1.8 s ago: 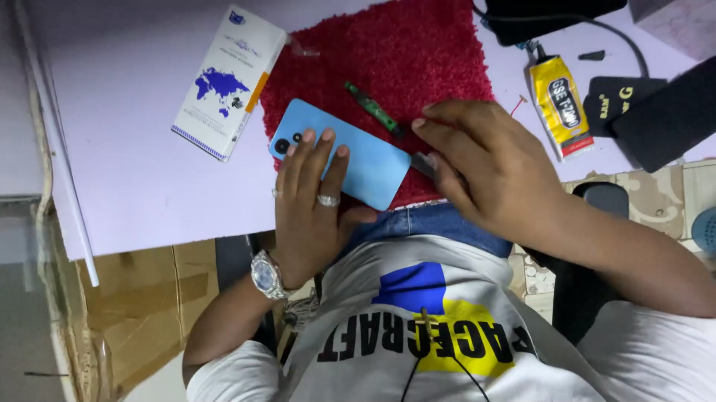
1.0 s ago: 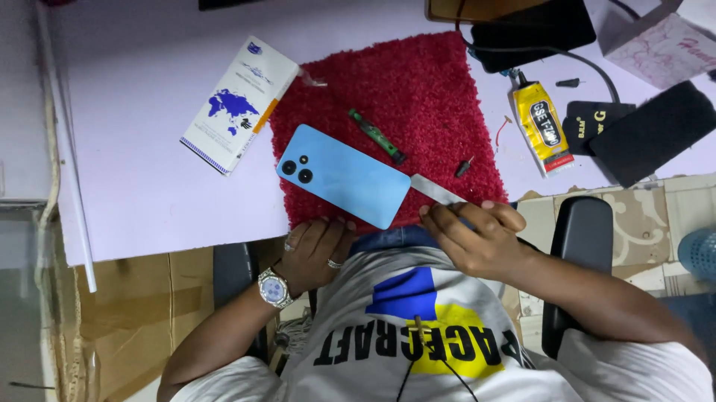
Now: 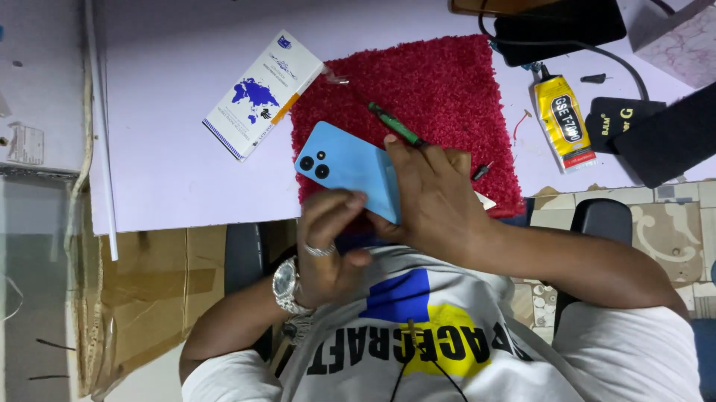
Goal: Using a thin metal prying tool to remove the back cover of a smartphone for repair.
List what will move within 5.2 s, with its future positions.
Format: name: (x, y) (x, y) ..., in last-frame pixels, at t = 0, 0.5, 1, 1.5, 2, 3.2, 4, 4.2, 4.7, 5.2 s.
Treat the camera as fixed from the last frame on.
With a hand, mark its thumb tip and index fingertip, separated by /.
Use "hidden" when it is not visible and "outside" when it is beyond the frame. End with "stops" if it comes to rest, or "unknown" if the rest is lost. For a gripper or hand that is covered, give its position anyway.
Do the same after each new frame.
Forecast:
light blue smartphone: (356, 172) (356, 133) (322, 171) (352, 165) stops
thin metal prying tool: (482, 201) (465, 199) (450, 197) (453, 199) (447, 203) (439, 210) stops
left hand: (365, 263)/(356, 202) (383, 211)/(330, 169) (280, 208)/(334, 135) (305, 193)/(372, 143) (306, 195)/(375, 149) (306, 198)/(377, 158) (306, 203)/(373, 156) (305, 205)/(371, 154) (311, 200)/(364, 156) (314, 198)/(364, 150)
right hand: (369, 212)/(391, 139) (378, 215)/(434, 126) (458, 195)/(446, 189) (457, 200)/(447, 221) (448, 209)/(445, 229) (439, 222)/(436, 226) (440, 218)/(433, 234) (438, 218)/(432, 234) (431, 213)/(428, 237) (435, 209)/(429, 230)

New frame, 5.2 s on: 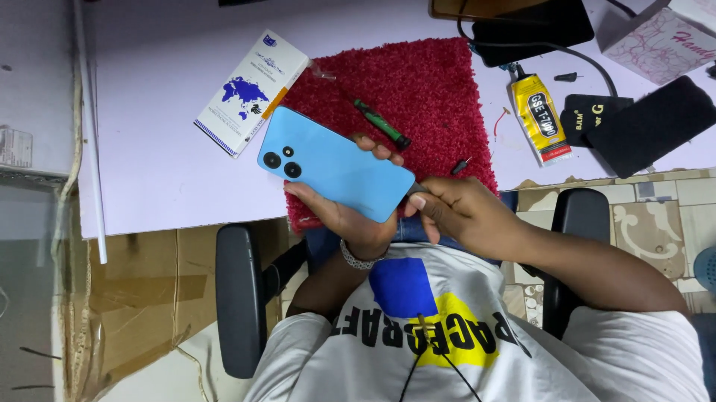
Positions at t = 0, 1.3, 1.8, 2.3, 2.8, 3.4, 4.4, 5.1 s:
light blue smartphone: (336, 164) (343, 163) (341, 162) (341, 162) (344, 158) (353, 161) (350, 164) (347, 160)
thin metal prying tool: (417, 190) (433, 209) (433, 210) (433, 208) (433, 216) (441, 218) (436, 213) hidden
black flexible plastic sheet: (653, 126) (666, 117) (495, 216) (496, 218) (496, 216) (506, 226) (497, 227) (487, 220)
left hand: (297, 188)/(344, 139) (295, 189)/(358, 138) (295, 187)/(354, 134) (293, 185)/(354, 136) (295, 175)/(359, 132) (304, 177)/(368, 135) (303, 185)/(368, 138) (299, 179)/(358, 132)
right hand: (414, 194)/(409, 216) (663, 102)/(675, 110) (453, 174)/(473, 184) (454, 175)/(482, 189) (451, 175)/(483, 185) (462, 182)/(489, 191) (454, 178)/(485, 193) (482, 175)/(448, 152)

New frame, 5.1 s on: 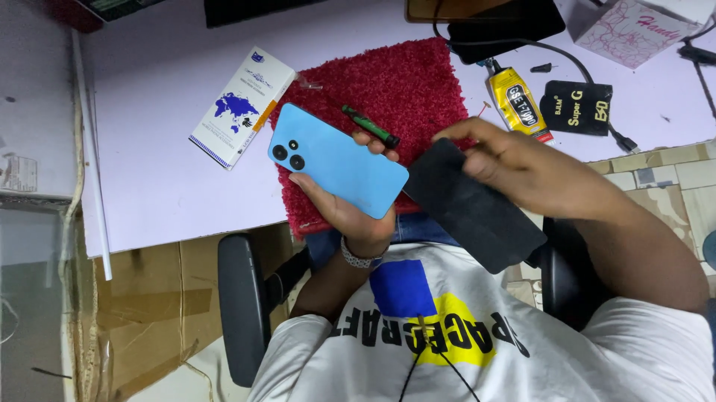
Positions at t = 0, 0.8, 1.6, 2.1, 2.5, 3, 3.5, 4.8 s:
thin metal prying tool: hidden hidden hidden (484, 104) (447, 132) stops
black flexible plastic sheet: (474, 205) (478, 219) (479, 213) (474, 201) (467, 190) (476, 212) (467, 220) (458, 233)
left hand: (293, 182)/(347, 133) (300, 176)/(342, 132) (293, 175)/(345, 130) (295, 178)/(348, 128) (296, 181)/(354, 134) (293, 182)/(357, 132) (298, 186)/(363, 132) (300, 178)/(365, 129)
right hand: (466, 163)/(435, 145) (455, 261)/(448, 257) (513, 250)/(526, 249) (488, 94)/(530, 90) (465, 134)/(486, 85) (444, 190)/(449, 184) (424, 184)/(423, 189) (413, 194)/(418, 205)

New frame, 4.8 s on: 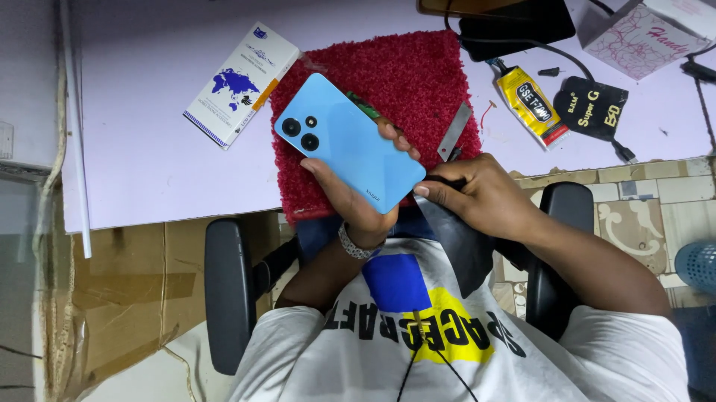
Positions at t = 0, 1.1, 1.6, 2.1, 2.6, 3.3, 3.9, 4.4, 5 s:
light blue smartphone: (349, 143) (338, 152) stops
black flexible plastic sheet: (459, 232) (454, 220) (442, 224) (442, 218) (454, 205) (448, 216) (463, 227) (464, 236) (461, 242)
left hand: (303, 166)/(373, 120) (294, 180)/(356, 130) (295, 185)/(356, 135) (299, 192)/(360, 136) (297, 188)/(363, 136) (300, 194)/(365, 139) (304, 183)/(371, 129) (305, 184)/(372, 132) (307, 189)/(369, 136)
right hand: (416, 191)/(419, 202) (443, 187)/(424, 180) (428, 198)/(427, 201) (411, 197)/(409, 215) (429, 170)/(420, 182) (413, 184)/(412, 207) (418, 183)/(420, 210) (412, 190)/(417, 211) (408, 195)/(414, 215)

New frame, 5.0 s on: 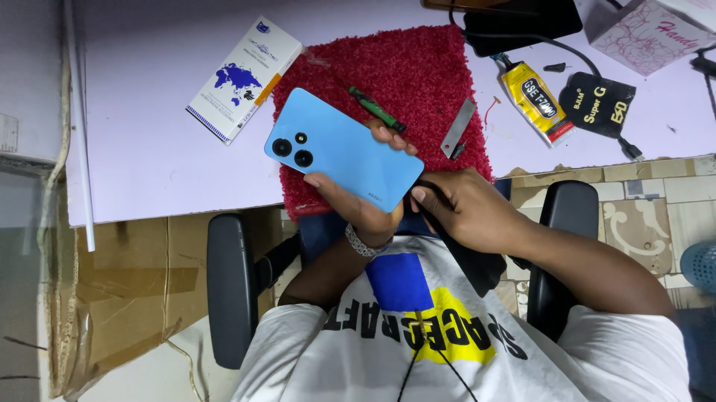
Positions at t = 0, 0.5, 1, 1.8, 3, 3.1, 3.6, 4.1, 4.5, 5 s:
light blue smartphone: (343, 150) (346, 147) (344, 145) (348, 143) (314, 134) (321, 136) (316, 143) (318, 142) stops
thin metal prying tool: (458, 127) (461, 129) (473, 141) (448, 168) (431, 118) (422, 118) (418, 132) (412, 133) (410, 137) (410, 144)
black flexible plastic sheet: (463, 239) (438, 231) (434, 221) (431, 227) (432, 177) (431, 178) (422, 182) (423, 185) (422, 192) (423, 196)
left hand: (308, 185)/(371, 131) (302, 174)/(359, 120) (301, 171)/(367, 125) (301, 160)/(367, 121) (326, 133)/(297, 93) (327, 132)/(296, 97) (320, 142)/(293, 108) (321, 140)/(293, 105) (320, 144)/(301, 107) (316, 138)/(329, 100)
right hand: (411, 191)/(416, 211) (479, 141)/(467, 112) (473, 146)/(481, 142) (452, 178)/(444, 165) (435, 124)/(438, 123) (423, 126)/(422, 121) (416, 145)/(414, 116) (413, 144)/(408, 120) (415, 135)/(408, 125) (409, 143)/(402, 133)

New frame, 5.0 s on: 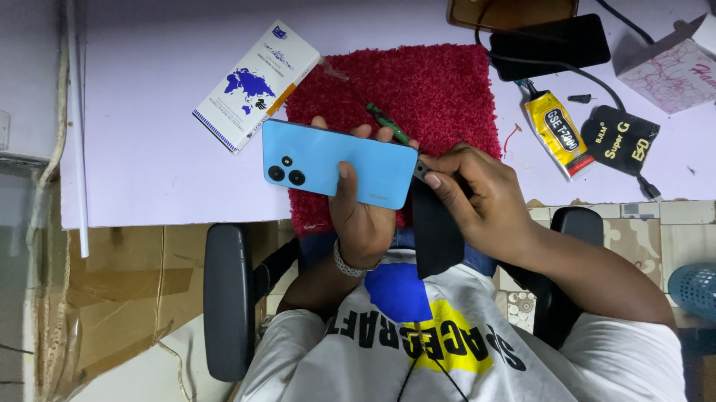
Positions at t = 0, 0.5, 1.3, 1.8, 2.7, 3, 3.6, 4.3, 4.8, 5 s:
light blue smartphone: (339, 164) (337, 162) (333, 162) (332, 164) (330, 168) (331, 169) (332, 170) (325, 172) (324, 183) (321, 198)
thin metal prying tool: (430, 175) (444, 176) (440, 180) (430, 176) (419, 178) (421, 179) (422, 191) (421, 180) stops
black flexible plastic sheet: (437, 227) (436, 213) (442, 216) (457, 173) stops
left hand: (332, 162)/(347, 120) (337, 165)/(316, 120) (335, 163)/(311, 120) (333, 164)/(310, 122) (312, 170)/(313, 125) (313, 169)/(312, 124) (310, 172)/(314, 127) (307, 177)/(302, 130) (310, 192)/(307, 142) (305, 210)/(323, 158)
right hand: (430, 174)/(423, 162) (476, 182)/(451, 125) (474, 200)/(453, 152) (422, 222)/(445, 156) (425, 190)/(424, 166) (426, 186)/(436, 172) (429, 200)/(441, 193) (431, 188)/(419, 171) (424, 188)/(418, 173) (419, 193)/(417, 182)

